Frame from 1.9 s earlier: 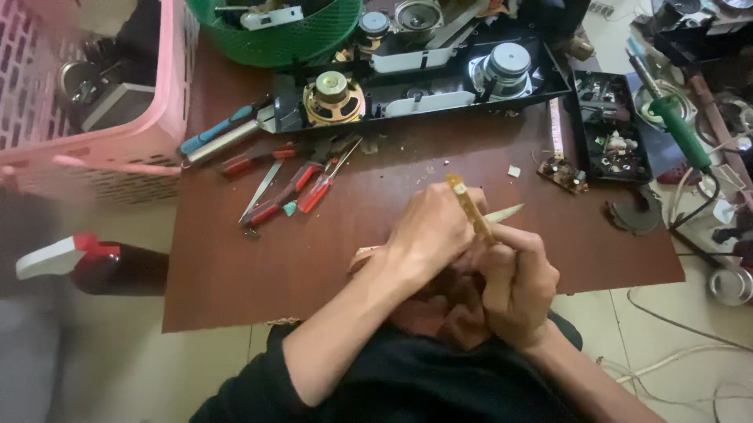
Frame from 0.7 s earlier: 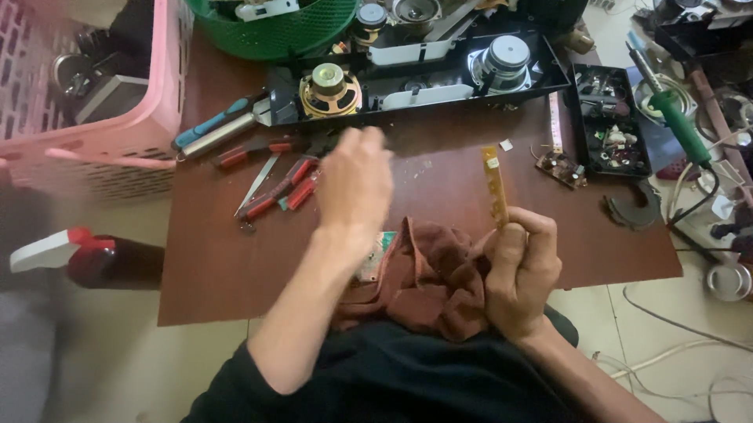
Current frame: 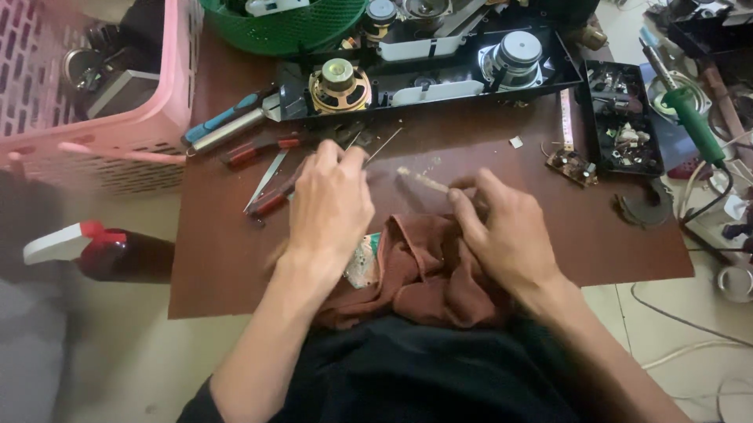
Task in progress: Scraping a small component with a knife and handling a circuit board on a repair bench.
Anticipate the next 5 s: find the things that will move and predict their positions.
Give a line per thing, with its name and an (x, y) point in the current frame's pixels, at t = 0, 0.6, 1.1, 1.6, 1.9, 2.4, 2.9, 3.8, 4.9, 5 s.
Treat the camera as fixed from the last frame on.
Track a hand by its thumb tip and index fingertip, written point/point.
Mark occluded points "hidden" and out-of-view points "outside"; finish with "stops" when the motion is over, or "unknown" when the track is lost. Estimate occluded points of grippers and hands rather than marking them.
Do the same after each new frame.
wooden-handled knife: (308, 226) (316, 223) (320, 207) (316, 205) (317, 203) (319, 210) (315, 206) (312, 200) (312, 197) (312, 205)
narrow yellow-brown circuit board: (435, 186) (427, 174) (429, 176) (427, 175) (427, 174) stops
left hand: (361, 184)/(362, 168) (402, 169)/(390, 171) (402, 170)/(398, 174) (395, 173)/(396, 175) (400, 165)/(393, 170) (398, 174)/(396, 175) (392, 172)/(394, 175) (392, 162)/(389, 166) (383, 167)/(388, 164) (400, 169)/(395, 170)
right hand: (450, 196)/(453, 186) (435, 181)/(429, 170) stops

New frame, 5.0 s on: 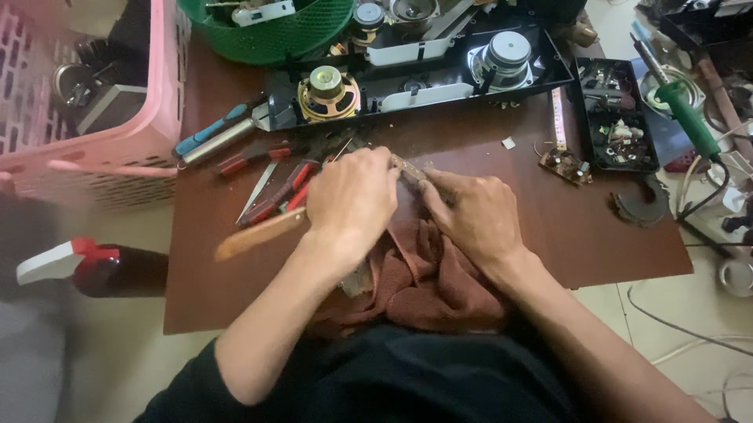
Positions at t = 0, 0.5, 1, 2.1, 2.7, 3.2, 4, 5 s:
wooden-handled knife: (304, 214) (348, 248) hidden (304, 168) (312, 178) (313, 182) (308, 183) (339, 238)
left hand: (390, 175)/(386, 175) (355, 190)/(382, 158) (349, 168)/(349, 142) (378, 171)/(375, 170) (381, 175)/(379, 177) (380, 175)/(378, 177) (373, 175)/(375, 175) (390, 193)/(394, 191)
right hand: (426, 187)/(421, 173) (426, 192)/(423, 174) (424, 191)/(428, 168) (416, 195)/(424, 187) (417, 193)/(425, 188) (416, 196)/(424, 188) (416, 195)/(422, 188) (414, 197)/(417, 187)

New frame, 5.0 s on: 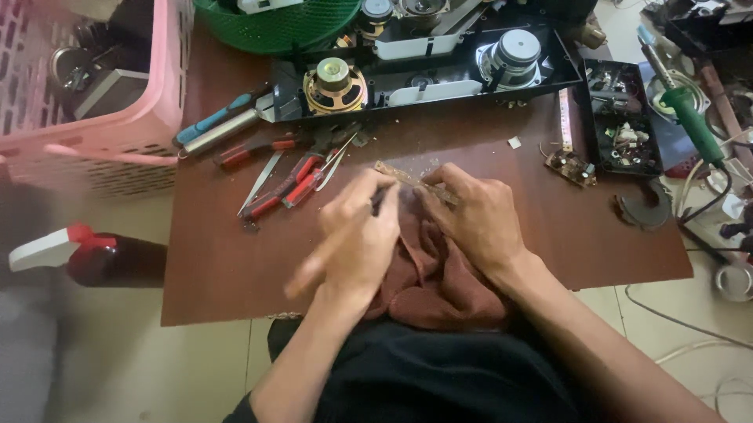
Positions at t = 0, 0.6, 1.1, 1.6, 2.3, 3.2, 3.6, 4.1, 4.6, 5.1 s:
wooden-handled knife: (344, 233) (344, 233) (340, 230) (341, 221) (354, 238) (363, 239) (335, 225) (351, 236) (353, 234) (354, 229)

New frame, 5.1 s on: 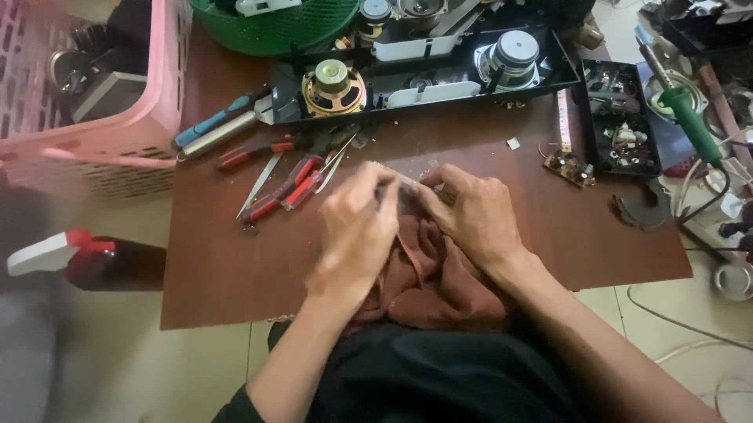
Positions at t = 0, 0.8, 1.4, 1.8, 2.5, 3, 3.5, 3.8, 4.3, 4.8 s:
wooden-handled knife: (353, 231) (330, 213) (314, 189) (324, 209) (330, 212) (326, 203) (387, 267) (385, 274) (391, 269) (351, 231)
left hand: (397, 184)/(398, 186) (385, 177)/(381, 176) (377, 172)/(372, 171) (382, 178)/(380, 178) (385, 180)/(383, 177) (382, 179)/(378, 177) (397, 194)/(398, 191) (410, 203)/(414, 196) (409, 200)/(411, 194) (396, 179)/(396, 172)
right hand: (417, 192)/(421, 185) (416, 190)/(422, 184) (416, 193)/(422, 185) (417, 193)/(423, 185) (414, 194)/(421, 183) (416, 193)/(423, 182) (418, 193)/(428, 183) (418, 195)/(428, 184) (418, 192)/(426, 184) (411, 180)/(417, 162)

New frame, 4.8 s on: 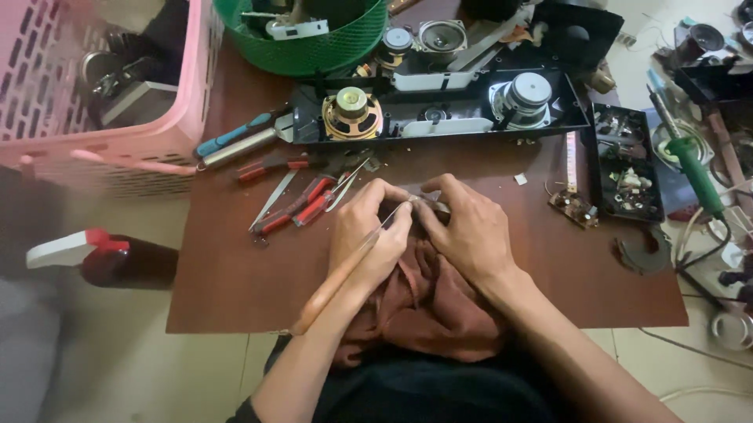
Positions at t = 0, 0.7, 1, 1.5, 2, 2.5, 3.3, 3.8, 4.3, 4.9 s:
wooden-handled knife: (358, 255) (387, 266) (389, 266) (393, 269) (400, 264) (390, 260) (389, 260) (389, 258) (387, 260) (395, 257)
left hand: (405, 209)/(406, 202) (427, 209)/(426, 204) (426, 211)/(425, 208) (426, 216)/(431, 214) (420, 210)/(421, 207) (416, 209)/(416, 203) (419, 211)/(417, 206) (419, 210)/(415, 204) (421, 210)/(420, 207) (412, 208)/(411, 200)
right hand: (419, 209)/(427, 191) (431, 214)/(442, 207) (433, 206)/(444, 201) (432, 207)/(440, 205) stops

